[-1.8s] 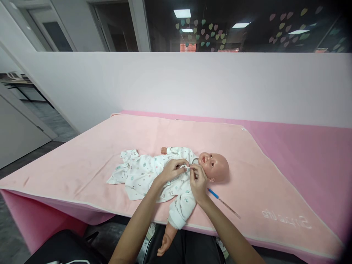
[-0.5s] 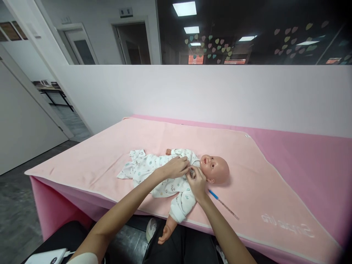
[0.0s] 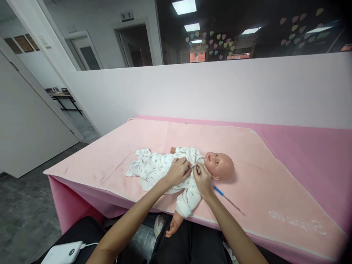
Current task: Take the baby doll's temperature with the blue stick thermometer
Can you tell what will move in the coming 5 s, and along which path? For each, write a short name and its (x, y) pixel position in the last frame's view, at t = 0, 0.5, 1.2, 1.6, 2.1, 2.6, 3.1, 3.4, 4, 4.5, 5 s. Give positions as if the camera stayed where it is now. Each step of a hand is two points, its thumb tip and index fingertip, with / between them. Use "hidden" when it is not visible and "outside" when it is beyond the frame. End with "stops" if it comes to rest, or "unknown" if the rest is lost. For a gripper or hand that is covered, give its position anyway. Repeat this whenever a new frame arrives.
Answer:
left hand: (191, 169)/(191, 168) (192, 165)/(194, 164) (193, 166)/(194, 166) (191, 168)/(191, 169) (182, 169)/(179, 171) (178, 173)/(176, 175) (173, 170)/(172, 175) (170, 171)/(169, 176) (186, 171)/(187, 167) (184, 171)/(187, 170) (182, 172)/(187, 170)
right hand: (196, 167)/(194, 163) (198, 167)/(196, 162) (198, 167)/(195, 162) (196, 168)/(194, 163) (198, 166)/(197, 161) (185, 171)/(183, 167) (185, 171)/(184, 170) (188, 170)/(187, 170) (190, 169)/(186, 166) stops

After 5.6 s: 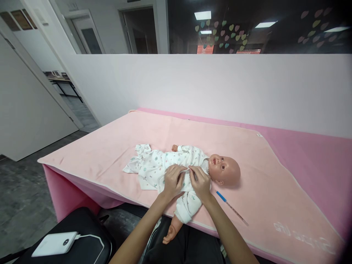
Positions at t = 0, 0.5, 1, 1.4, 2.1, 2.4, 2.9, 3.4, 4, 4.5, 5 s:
left hand: (183, 173)/(188, 171) (180, 173)/(186, 173) (183, 172)/(187, 169) (187, 172)/(189, 170) (169, 171)/(172, 169) (167, 170)/(172, 169) (170, 172)/(172, 167) (173, 173)/(174, 171) (173, 172)/(175, 170) (168, 176)/(174, 170) (169, 176)/(170, 168)
right hand: (192, 171)/(188, 168) (191, 171)/(187, 169) (192, 171)/(189, 168) (193, 171)/(189, 168) (183, 172)/(178, 170) (176, 172)/(173, 168) (177, 170)/(176, 171) (177, 170)/(176, 170) (178, 171)/(175, 171) (178, 172)/(175, 171) (181, 172)/(178, 166)

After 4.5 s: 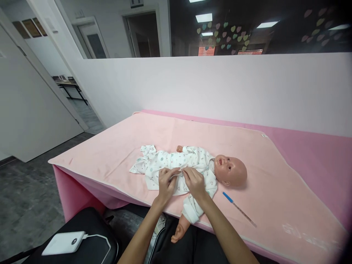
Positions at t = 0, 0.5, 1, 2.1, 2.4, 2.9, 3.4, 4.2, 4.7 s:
blue-tipped stick thermometer: (239, 208) (239, 208) (239, 208) (239, 208) (238, 208) (235, 205) (275, 207) (229, 192) (229, 198)
left hand: (175, 176)/(180, 171) (175, 176)/(176, 168) (177, 175)/(177, 170) (175, 175)/(176, 170) (176, 175)/(175, 170) (176, 173)/(176, 169) (173, 169)/(175, 168) stops
right hand: (184, 172)/(181, 171) (188, 172)/(184, 166) (186, 172)/(181, 170) (248, 226)/(252, 216) (247, 221)/(248, 219) (248, 203)/(258, 222) (263, 191)/(273, 214) (243, 193)/(246, 208) (245, 197)/(245, 211)

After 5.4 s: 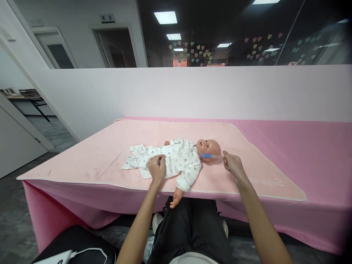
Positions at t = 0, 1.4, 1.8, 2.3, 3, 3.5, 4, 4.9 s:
blue-tipped stick thermometer: (213, 156) (214, 168) stops
left hand: (163, 157)/(165, 157) (187, 153)/(189, 152) (187, 152)/(187, 152) (187, 151)/(187, 153) (188, 153)/(188, 154) (179, 156)/(181, 154) stops
right hand: (222, 151)/(227, 162) (190, 153)/(185, 148) (191, 152)/(190, 146) (191, 151)/(191, 147) (193, 151)/(191, 149) (195, 151)/(192, 148) (184, 156)/(182, 152) (184, 155)/(185, 152)

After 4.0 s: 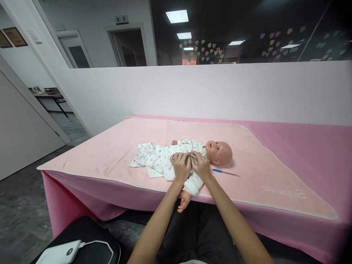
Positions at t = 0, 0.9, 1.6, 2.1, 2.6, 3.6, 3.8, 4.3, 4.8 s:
blue-tipped stick thermometer: (226, 172) (226, 172) (226, 172) (226, 172) (226, 172) (226, 172) (225, 172) (225, 175) (267, 156)
left hand: (189, 156)/(191, 154) (188, 157)/(190, 156) (179, 161)/(182, 156) (180, 161)/(181, 158) (181, 161)/(180, 160) (171, 159)/(175, 154) (184, 151)/(190, 148) (202, 158)/(201, 153) (198, 155)/(198, 155)
right hand: (193, 157)/(191, 153) (192, 156)/(193, 153) (194, 155)/(193, 155) (194, 155)/(193, 155) (194, 155)/(193, 156) (212, 160)/(209, 157) (234, 173)/(232, 171) (234, 177)/(233, 179) (253, 143)/(259, 160)

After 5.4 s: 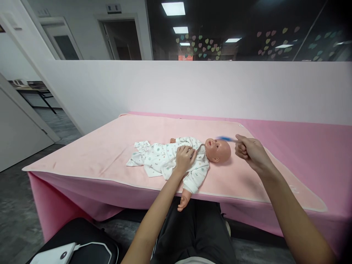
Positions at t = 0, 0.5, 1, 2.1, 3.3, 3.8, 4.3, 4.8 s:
blue-tipped stick thermometer: (230, 139) (235, 141) (229, 141) (213, 149) hidden hidden hidden hidden
left hand: (196, 152)/(196, 152) (196, 152)/(196, 152) (196, 152)/(195, 152) (182, 139)/(182, 141) (188, 132)/(185, 131) (193, 137)/(187, 140) (184, 138)/(182, 143) (185, 138)/(182, 145)
right hand: (238, 134)/(247, 149) (237, 133)/(244, 147) (232, 134)/(239, 149) (220, 140)/(222, 147) unknown

